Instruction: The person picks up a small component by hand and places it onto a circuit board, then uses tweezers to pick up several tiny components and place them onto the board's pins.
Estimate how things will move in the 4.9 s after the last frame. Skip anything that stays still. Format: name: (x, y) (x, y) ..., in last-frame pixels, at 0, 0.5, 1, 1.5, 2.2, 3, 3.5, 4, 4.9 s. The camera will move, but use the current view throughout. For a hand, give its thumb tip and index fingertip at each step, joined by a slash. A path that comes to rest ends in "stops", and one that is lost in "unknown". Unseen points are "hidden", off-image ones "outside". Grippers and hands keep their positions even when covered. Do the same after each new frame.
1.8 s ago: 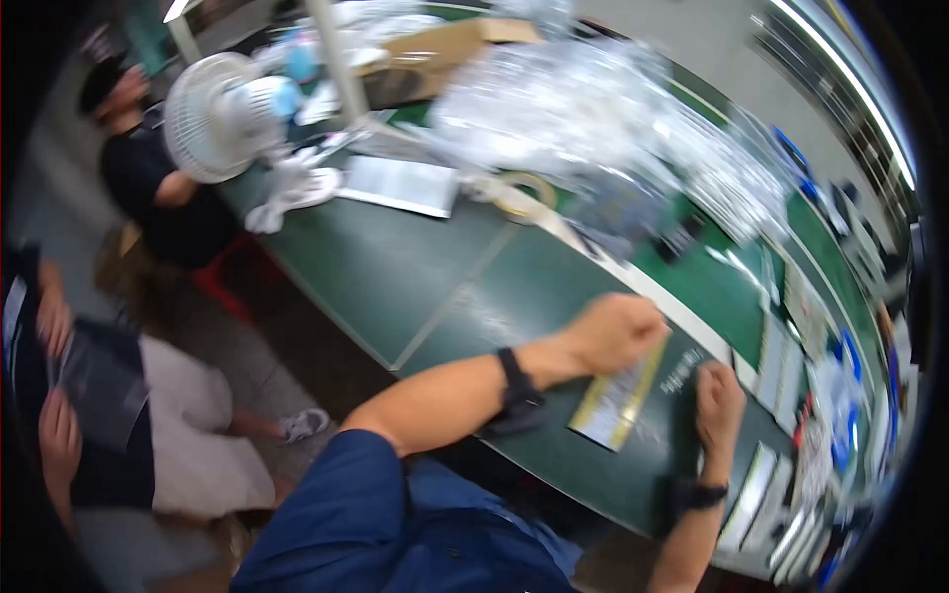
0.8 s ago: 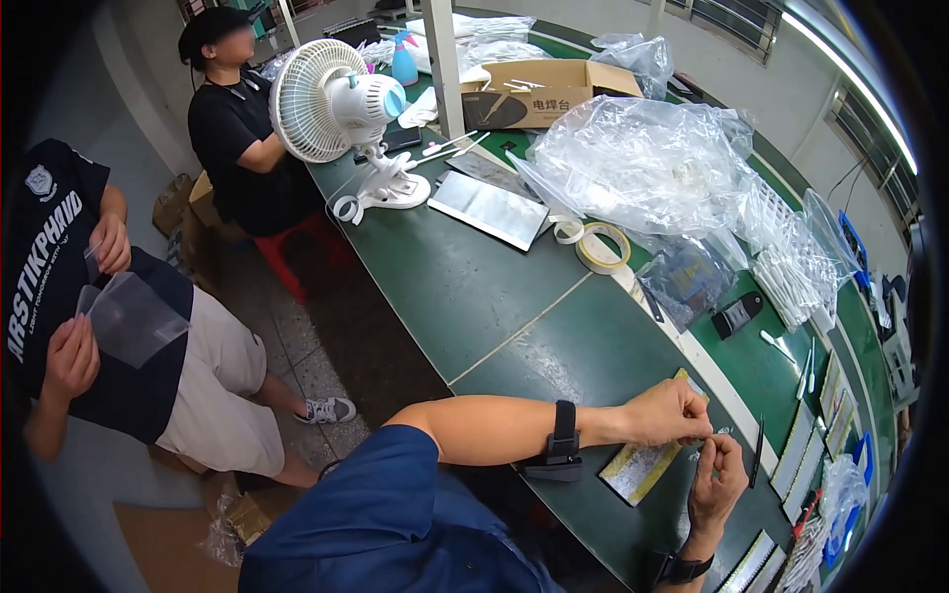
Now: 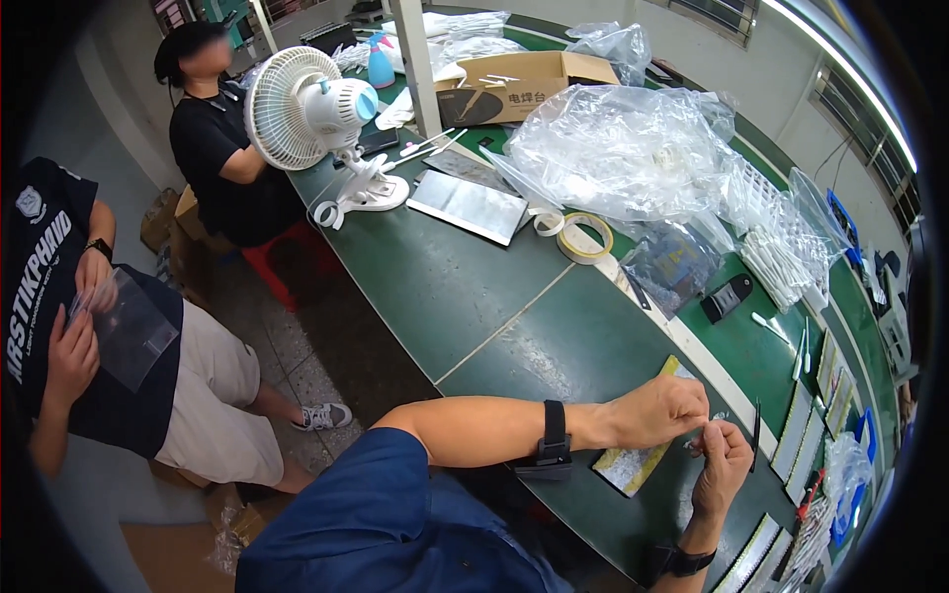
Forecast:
tiny metal component: hidden (694, 417) (691, 414) (687, 410) (692, 382) (688, 380) (691, 380) hidden hidden
left hand: (700, 423)/(690, 422) (689, 415)/(675, 415) (685, 411)/(667, 411) (684, 411)/(666, 409) (663, 379)/(661, 380) (660, 391)/(660, 390) (661, 390)/(656, 388) (662, 391)/(659, 390) (681, 398)/(675, 396)
right hand: (711, 423)/(703, 427) (702, 418)/(690, 416) (694, 415)/(683, 415) (689, 408)/(680, 413) (699, 382)/(704, 403) (691, 382)/(691, 397) (697, 379)/(693, 391) (728, 410)/(727, 415) (722, 410)/(727, 416)

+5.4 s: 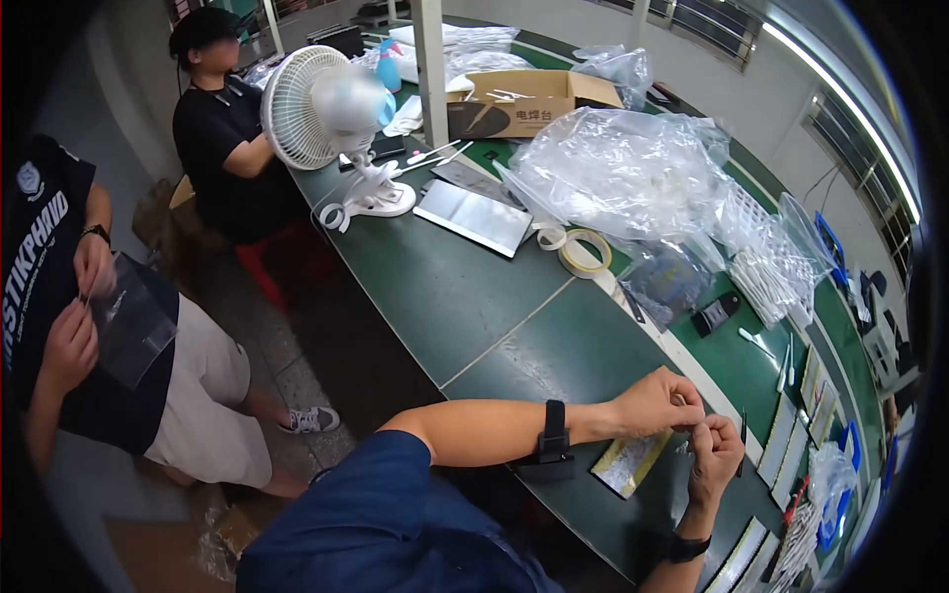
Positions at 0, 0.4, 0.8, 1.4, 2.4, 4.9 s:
tiny metal component: hidden hidden hidden (684, 421) (675, 422) (680, 398)
left hand: (699, 414)/(697, 416) (696, 415)/(681, 426) (686, 412)/(671, 418) (674, 413)/(671, 417) (668, 421)/(651, 426) (653, 416)/(652, 415)
right hand: (695, 424)/(694, 425) (692, 427)/(694, 423) (687, 422)/(688, 418) (687, 428)/(685, 424) (678, 425)/(672, 432) (686, 401)/(683, 414)

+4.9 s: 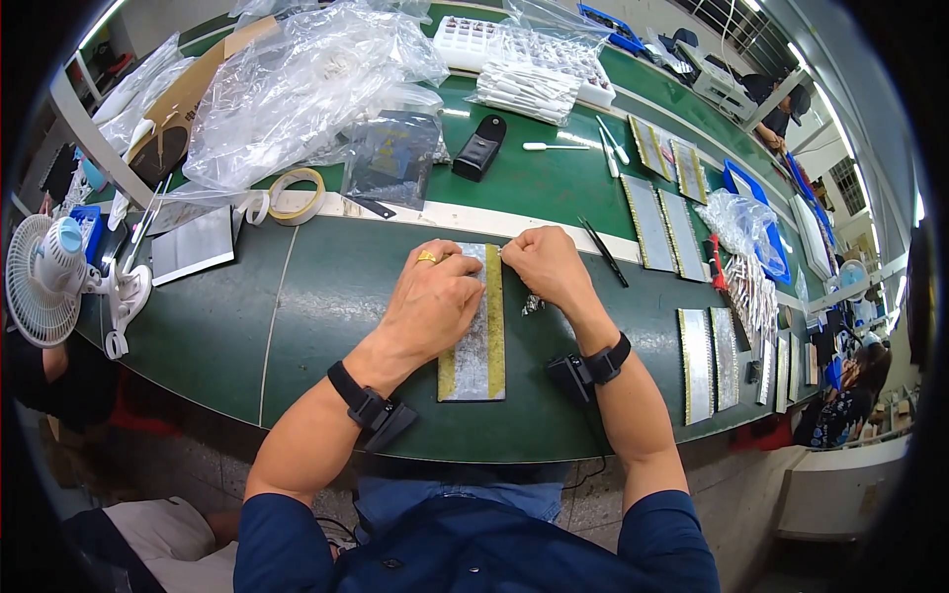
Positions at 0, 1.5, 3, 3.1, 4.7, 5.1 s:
black tweezers: (605, 254) (593, 252) (658, 253) (679, 267) (534, 279) (535, 280)
left hand: (476, 293)/(475, 292) (468, 261)/(470, 278) (471, 279)/(465, 291) (471, 280)/(465, 292) (480, 270)/(481, 273) (481, 274)/(481, 275)
right hand: (509, 251)/(517, 264) (601, 261)/(602, 266) (649, 267)/(650, 264) (671, 279)/(674, 275) (541, 297)/(539, 278) unknown

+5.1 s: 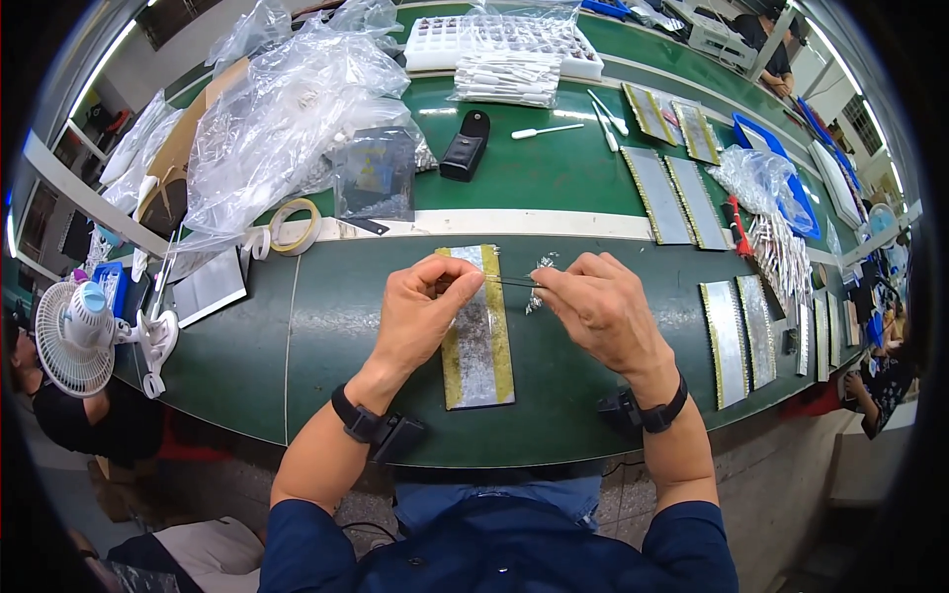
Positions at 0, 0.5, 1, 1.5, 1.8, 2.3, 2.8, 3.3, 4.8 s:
black tweezers: (522, 280) (523, 283) (522, 286) (522, 286) (529, 274) (529, 261) (531, 258) (665, 248) (607, 260)
tiny metal component: (488, 277) (488, 280) (489, 283) (491, 284) (503, 272) (502, 255) (505, 252) hidden hidden
tiny metal component: hidden hidden hidden hidden hidden hidden hidden (641, 247) (581, 245)
left hand: (479, 276)/(480, 278) (477, 282)/(476, 280) (478, 284)/(477, 282) (480, 286)/(477, 282) (479, 286)/(471, 287) (477, 295)/(464, 301) (482, 295)/(467, 302) (474, 298)/(461, 303) (476, 286)/(462, 297)

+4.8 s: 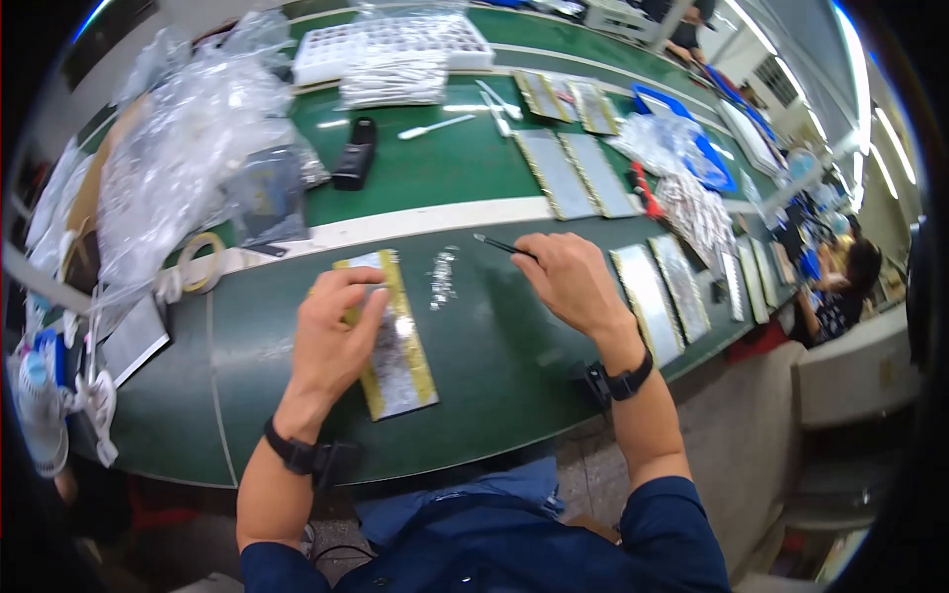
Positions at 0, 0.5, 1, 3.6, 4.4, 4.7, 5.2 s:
black tweezers: (507, 248) (424, 291) (415, 291) (426, 294) (427, 292) (431, 257) (429, 263)
tiny metal component: (479, 237) (391, 290) (386, 291) (394, 293) (400, 292) (405, 261) (404, 265)
left hand: (378, 296)/(367, 309) (379, 288)/(381, 287) (371, 293)/(374, 290) unknown
right hand: (520, 254)/(523, 247) (442, 300)/(438, 288) (434, 304)/(440, 295) (450, 305)/(446, 289) (453, 301)/(448, 287) (458, 265)/(456, 255) (453, 266)/(449, 256)

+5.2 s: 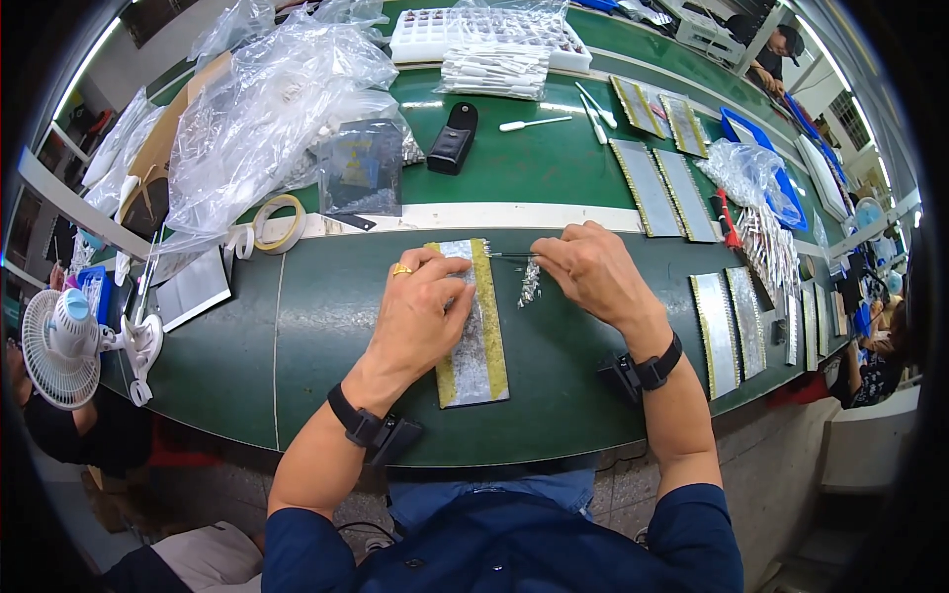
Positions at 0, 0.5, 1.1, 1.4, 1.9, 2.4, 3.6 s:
black tweezers: (517, 256) (516, 259) (574, 248) (573, 250) (572, 247) (573, 249) (508, 277)
tiny metal component: hidden hidden (545, 249) (545, 249) (544, 245) (546, 247) (479, 277)
right hand: (541, 263)/(539, 253) (539, 264)/(536, 254) (591, 255)/(593, 248) (587, 258)/(591, 250) (587, 255)/(589, 248) (585, 256)/(585, 250) (537, 290)/(529, 279)

